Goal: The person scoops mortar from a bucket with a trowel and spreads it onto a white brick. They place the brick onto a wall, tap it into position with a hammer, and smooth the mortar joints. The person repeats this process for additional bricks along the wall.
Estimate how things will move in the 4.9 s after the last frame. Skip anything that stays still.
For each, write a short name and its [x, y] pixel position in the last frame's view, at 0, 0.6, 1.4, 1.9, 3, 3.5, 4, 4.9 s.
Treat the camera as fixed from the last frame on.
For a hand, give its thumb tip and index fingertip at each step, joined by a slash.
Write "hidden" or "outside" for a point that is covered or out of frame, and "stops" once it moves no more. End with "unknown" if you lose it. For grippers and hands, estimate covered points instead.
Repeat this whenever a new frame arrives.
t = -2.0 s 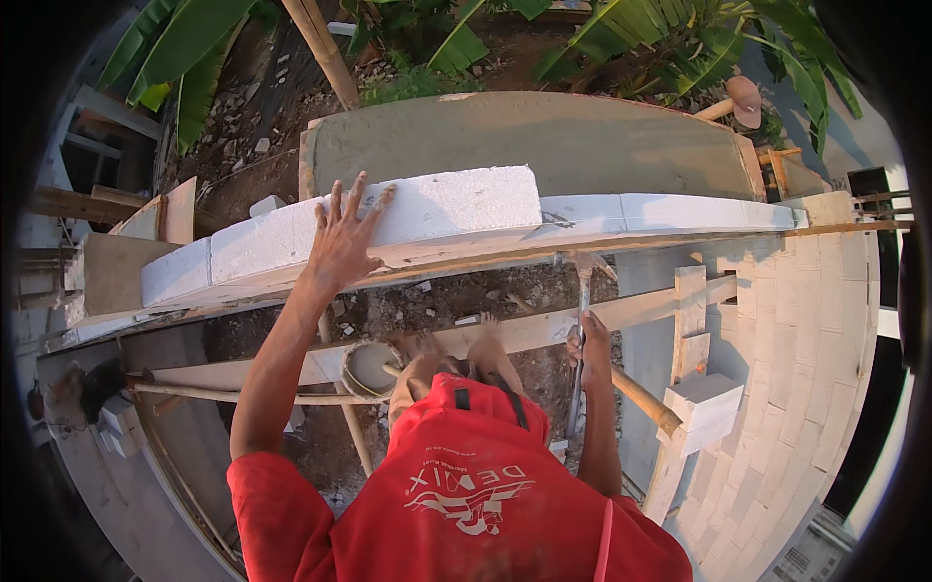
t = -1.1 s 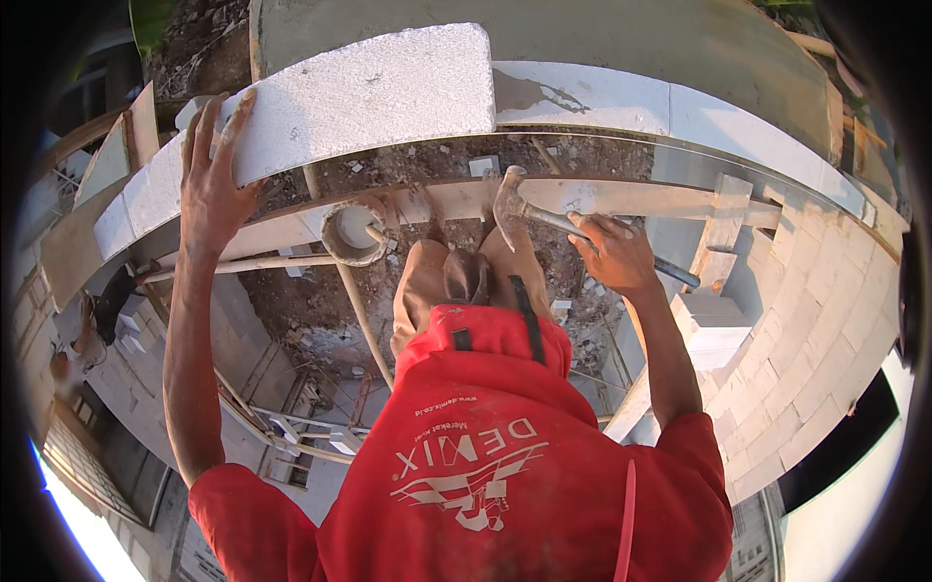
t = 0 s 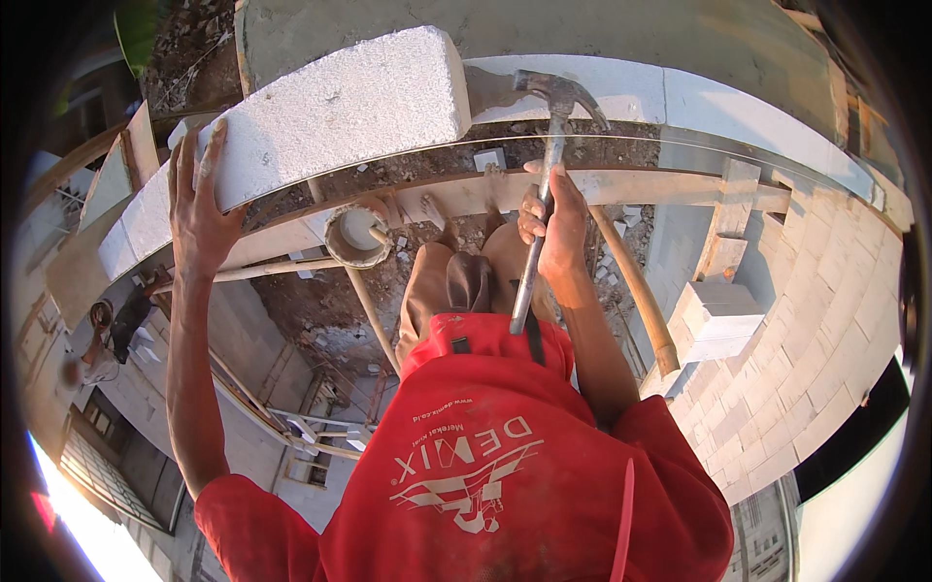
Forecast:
metal claw hammer: [553, 153] [571, 150] [517, 145] [536, 155] [191, 121] [205, 114] [216, 98] [227, 81]
left hand: [237, 195]/[223, 126] [237, 200]/[221, 129] [234, 199]/[209, 143] [252, 197]/[227, 143] [402, 323]/[408, 323] [371, 310]/[375, 305] [368, 310]/[374, 306] [352, 300]/[358, 294]
right hand: [562, 169]/[528, 170] [582, 166]/[547, 178] [524, 160]/[508, 182] [541, 160]/[525, 179] [206, 124]/[205, 100] [225, 107]/[209, 94] [244, 91]/[224, 77] [244, 80]/[234, 61]

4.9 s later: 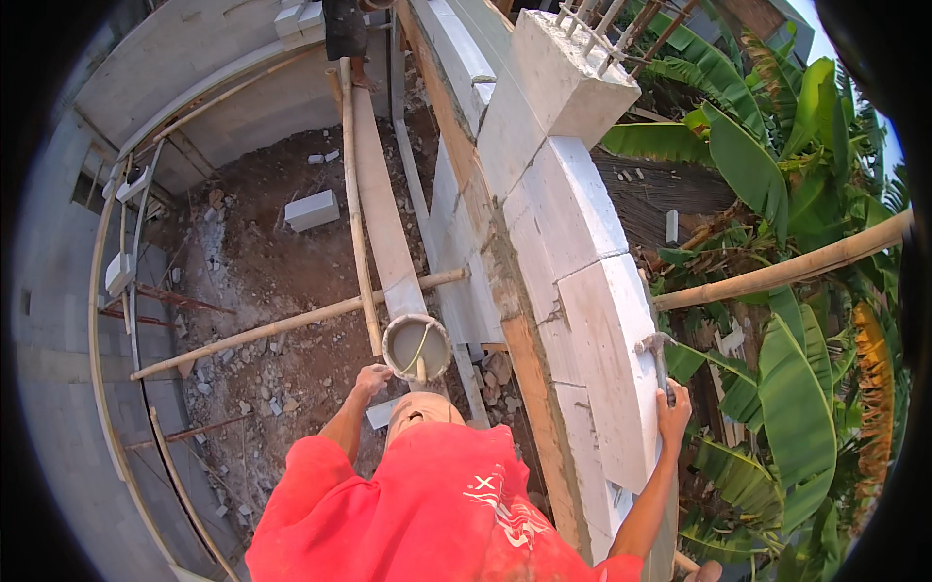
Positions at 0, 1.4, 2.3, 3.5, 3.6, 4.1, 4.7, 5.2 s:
pointed trowel with wooden handle: [421, 365] [420, 360] [437, 371] [532, 339] [534, 339] [569, 356] [564, 410] [555, 406]
left hand: [391, 370]/[389, 370] [414, 388]/[401, 374] [401, 349]/[401, 354] [388, 370]/[381, 371] [388, 373]/[381, 373] [395, 385]/[390, 384] [399, 392]/[392, 391] [440, 415]/[436, 413]
right hand: [663, 392]/[670, 381] [421, 369]/[427, 370] [460, 401]/[462, 391] [533, 375]/[530, 376] [536, 375]/[533, 377] [573, 399]/[569, 398] [554, 462]/[556, 451] [545, 447]/[548, 438]

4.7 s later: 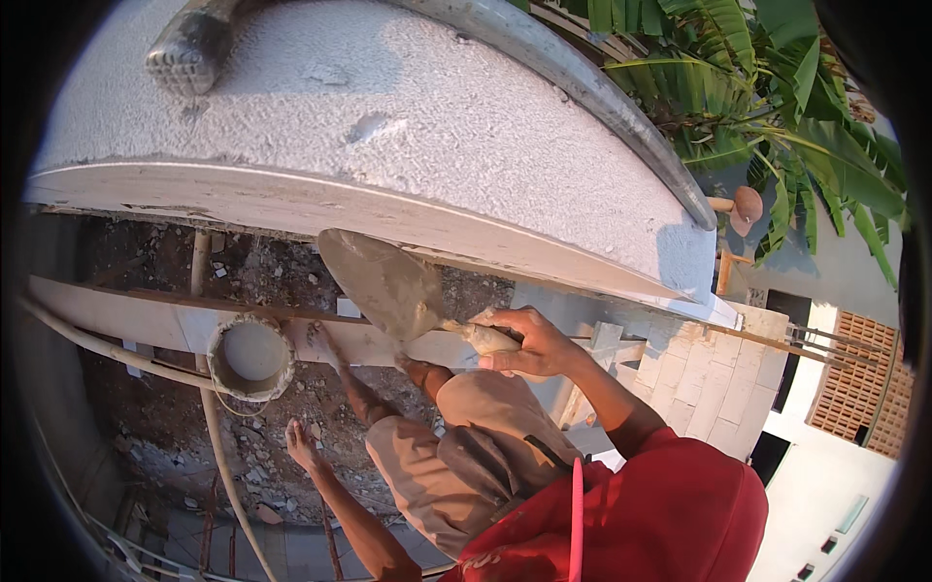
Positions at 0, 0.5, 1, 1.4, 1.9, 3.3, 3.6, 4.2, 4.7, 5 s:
pointed trowel with wooden handle: [393, 291] [373, 287] [511, 301] [650, 310] [561, 345] [499, 379] [537, 385] [628, 284] [434, 149] [466, 189]
left hand: [292, 420]/[292, 417] [338, 387]/[335, 384] [333, 426]/[331, 423] [342, 415]/[341, 413] [325, 406]/[324, 407] [600, 317]/[632, 283] [581, 336]/[620, 310] [576, 338]/[630, 313] [566, 340]/[624, 315] [568, 337]/[620, 318]
right hand: [481, 367]/[467, 331] [448, 334]/[438, 307] [572, 341]/[563, 320] [656, 377]/[657, 351] [546, 379]/[566, 365] [526, 434]/[524, 423] [564, 413]/[545, 384] [682, 330]/[668, 309] [497, 191]/[479, 166] [546, 225]/[528, 200]

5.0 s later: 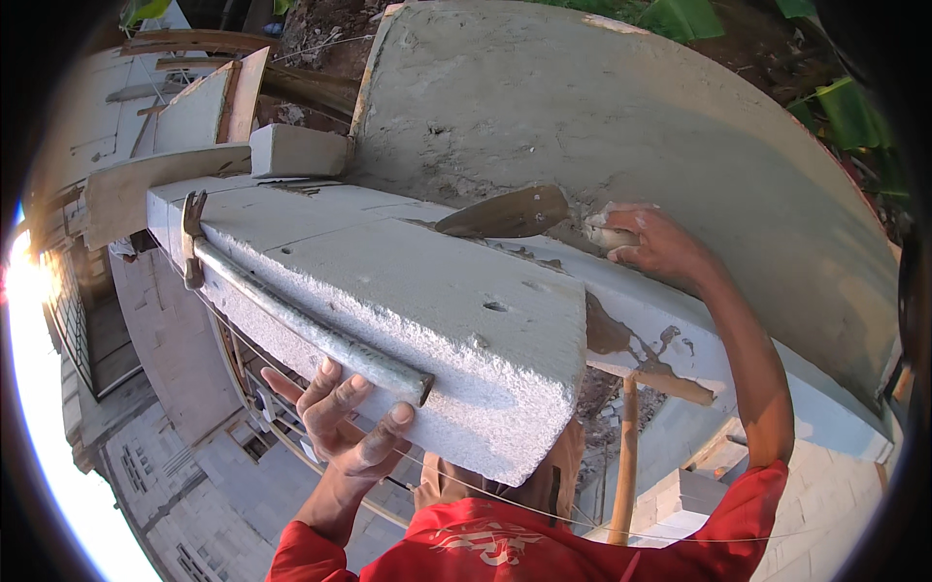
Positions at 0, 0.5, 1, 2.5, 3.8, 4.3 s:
pointed trowel with wooden handle: [517, 214] [714, 323] [745, 395] [568, 399] [653, 398] [636, 464]
round mortar bucket with yellow handle: hidden hidden hidden [426, 299] [590, 439] [588, 446]
left hand: [420, 402]/[413, 416] [434, 406]/[433, 409] [448, 392]/[435, 385] [399, 313]/[405, 316] [592, 521]/[588, 516] [585, 565]/[590, 542]
right hand: [615, 263]/[607, 226] [748, 415]/[759, 378] [719, 460]/[740, 444] [557, 464]/[580, 444] [610, 430]/[614, 409] [667, 503]/[678, 465]

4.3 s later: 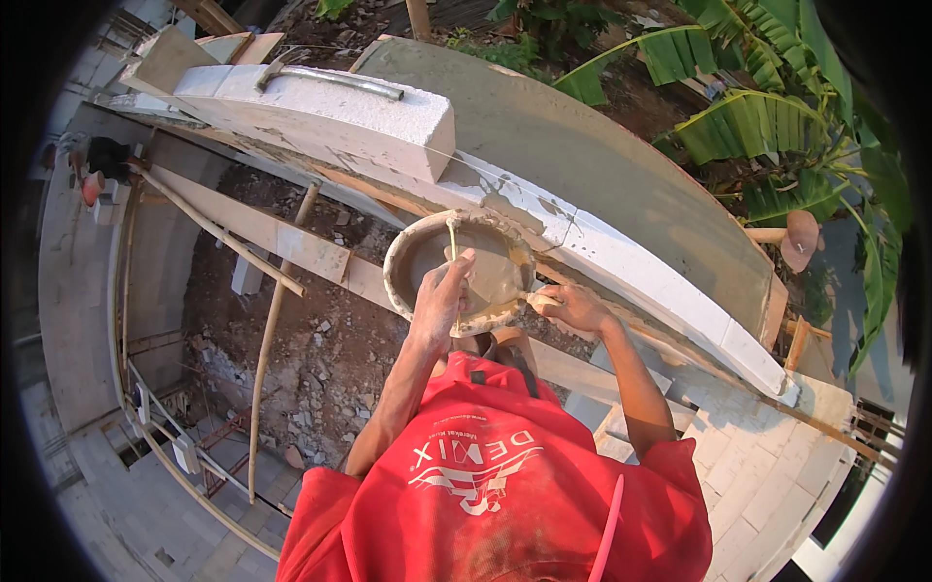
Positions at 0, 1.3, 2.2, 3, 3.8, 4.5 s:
pointed trowel with wooden handle: [498, 284] [611, 251] [524, 298] [664, 304] [619, 256] [576, 326]
round mortar bucket with yellow handle: [459, 272] [457, 281] [529, 307] [601, 337] [564, 332] [612, 345]
left hand: [467, 252]/[469, 276] [448, 261]/[451, 282] [548, 285]/[541, 306] [588, 309]/[585, 330] [557, 305]/[556, 326] [606, 313]/[601, 325]
right hand: [533, 310]/[537, 302] [641, 303]/[648, 284] [534, 331]/[535, 321] [695, 346]/[694, 330] [642, 306]/[645, 287] [604, 350]/[601, 343]

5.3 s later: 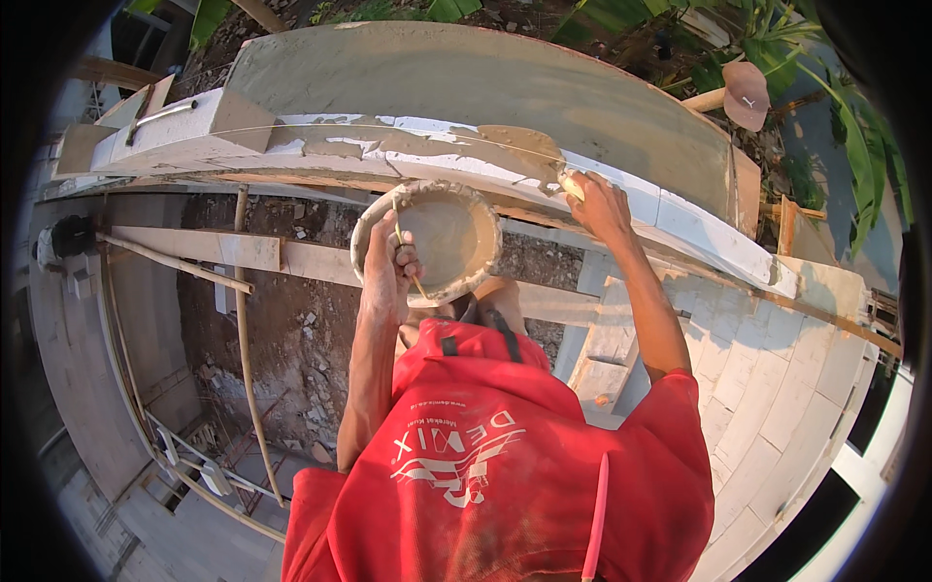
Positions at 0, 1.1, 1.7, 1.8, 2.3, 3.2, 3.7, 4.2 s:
pointed trowel with wooden handle: [527, 153] [441, 240] [553, 243] [589, 228] [588, 165] [483, 256] [615, 230] [631, 191]
round mortar bucket with yellow handle: [427, 243] [434, 246] [483, 244] [488, 243] [473, 254] [490, 245] [518, 238] [496, 243]
left hand: [385, 213]/[409, 241] [392, 218]/[412, 242] [438, 213]/[454, 243] [440, 214]/[455, 245] [426, 220]/[447, 250] [479, 215]/[484, 229] [478, 208]/[488, 243] [449, 213]/[467, 247]
right hand: [568, 198]/[571, 177] [455, 270]/[456, 259] [608, 282]/[606, 265] [640, 277]/[638, 259] [629, 219]/[630, 198] [511, 277]/[516, 272] [661, 276]/[659, 263] [661, 231]/[665, 216]

